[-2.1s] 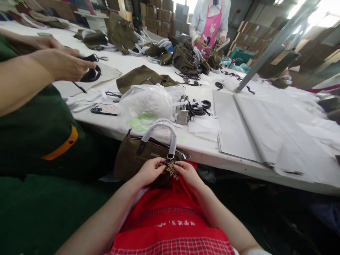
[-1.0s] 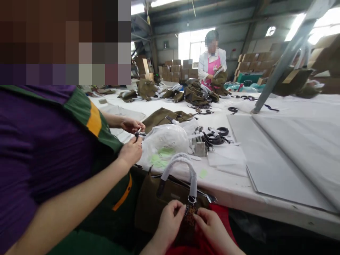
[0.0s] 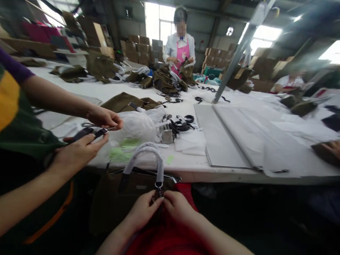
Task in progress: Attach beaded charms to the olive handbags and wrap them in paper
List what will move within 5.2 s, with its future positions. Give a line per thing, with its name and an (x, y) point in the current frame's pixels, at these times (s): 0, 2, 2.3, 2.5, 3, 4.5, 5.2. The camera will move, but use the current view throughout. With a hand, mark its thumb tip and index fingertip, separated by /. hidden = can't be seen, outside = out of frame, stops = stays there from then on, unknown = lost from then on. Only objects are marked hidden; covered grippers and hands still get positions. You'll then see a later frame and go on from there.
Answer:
beaded charm with dark cord: (159, 197) (144, 197) (148, 194) (150, 193) (147, 194) (147, 195) (138, 199)
small white wrapping paper sheet: (190, 142) (190, 142) (190, 142) (190, 142) (190, 142) (186, 152) (176, 210)
olive handbag with wrapped handles: (127, 198) (128, 198) (127, 194) (126, 192) (122, 194) (119, 196) (120, 196)
left hand: (164, 199)/(165, 199) (146, 189)/(147, 189) unknown

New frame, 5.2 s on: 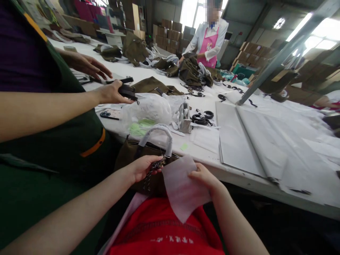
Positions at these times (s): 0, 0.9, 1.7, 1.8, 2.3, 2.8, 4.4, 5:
beaded charm with dark cord: (155, 169) (156, 170) (164, 174) (166, 171) (168, 170) (166, 172) (168, 169) (168, 173)
small white wrapping paper sheet: (184, 187) (152, 187) (155, 180) (156, 179) (157, 182) (158, 185) (161, 182) (168, 182)
left hand: (164, 158)/(164, 163) (167, 167)/(163, 172) (163, 163)/(167, 168) (163, 163)/(168, 168) (163, 164)/(168, 165) (169, 164)/(170, 165) unknown

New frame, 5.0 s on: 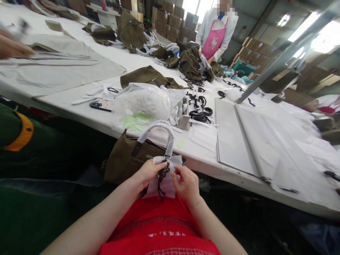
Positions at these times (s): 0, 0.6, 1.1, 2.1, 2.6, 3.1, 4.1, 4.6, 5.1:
beaded charm with dark cord: (164, 171) (153, 184) (156, 178) (136, 193) (140, 199) (141, 197) (145, 194) hidden hidden
small white wrapping paper sheet: (164, 181) (159, 181) (160, 177) (144, 182) (146, 188) (146, 185) (148, 189) (151, 187) (153, 180)
left hand: (170, 164)/(169, 163) (164, 166)/(166, 164) (166, 161)/(168, 161) (155, 161)/(150, 163) (162, 156)/(158, 156) (158, 156)/(157, 154) (161, 158)/(164, 164) (160, 157)/(162, 165) (159, 158)/(160, 165)
right hand: (173, 173)/(173, 171) (159, 163)/(162, 170) (162, 191)/(166, 187) (157, 159)/(160, 168) (159, 161)/(160, 167) (159, 164)/(156, 167) (159, 171)/(163, 165) (157, 177)/(154, 168) (164, 159)/(163, 160)

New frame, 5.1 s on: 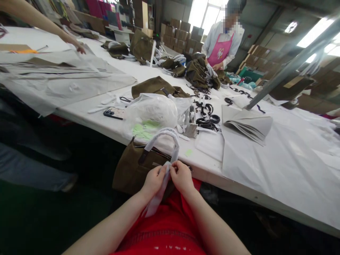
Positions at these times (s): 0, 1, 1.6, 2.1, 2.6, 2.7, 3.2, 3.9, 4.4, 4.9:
beaded charm with dark cord: hidden hidden hidden hidden hidden (150, 199) hidden hidden hidden (144, 208)
small white wrapping paper sheet: (160, 190) hidden (158, 189) (159, 189) (157, 193) (154, 196) (158, 181) (157, 179) (152, 195) (152, 196)
right hand: (171, 168)/(170, 169) (192, 123)/(191, 125) (196, 134)/(196, 139) (169, 167)/(172, 174) (170, 175)/(171, 177) (169, 183)/(167, 178) (154, 180)/(155, 188) (153, 179)/(154, 184) (157, 177)/(155, 180) (161, 178)/(162, 179)

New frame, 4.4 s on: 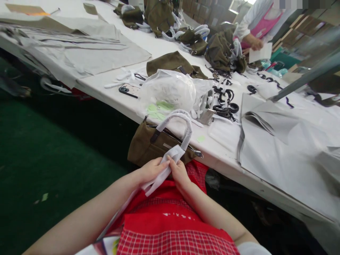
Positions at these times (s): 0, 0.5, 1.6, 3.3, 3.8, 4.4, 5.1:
small white wrapping paper sheet: (164, 171) (163, 172) (173, 157) (169, 163) (169, 165) (168, 169) (166, 172)
left hand: (170, 160)/(169, 165) (171, 155)/(171, 165) (167, 168)/(172, 162) (170, 162)/(168, 166) unknown
right hand: (169, 156)/(166, 159) (173, 157)/(172, 159) (174, 156)/(173, 160) (210, 122)/(207, 125) (211, 106)/(210, 108) (192, 139)/(192, 144) (172, 165)/(175, 174)

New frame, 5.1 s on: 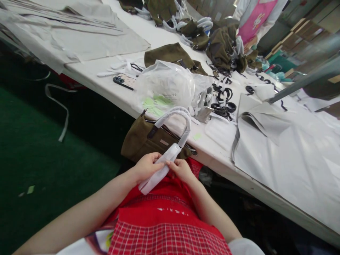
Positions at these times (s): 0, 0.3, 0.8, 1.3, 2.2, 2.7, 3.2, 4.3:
small white wrapping paper sheet: (160, 169) (159, 165) (158, 159) (154, 161) hidden hidden hidden (158, 156)
left hand: (167, 164)/(165, 163) (157, 172)/(157, 163) (142, 171)/(152, 157) (138, 171)/(144, 172) unknown
right hand: (166, 162)/(169, 171) (158, 171)/(156, 171) (154, 159)/(153, 167) (158, 161)/(157, 167) (185, 138)/(184, 144) (209, 104)/(207, 107) (208, 113)/(207, 117) (147, 165)/(152, 177)

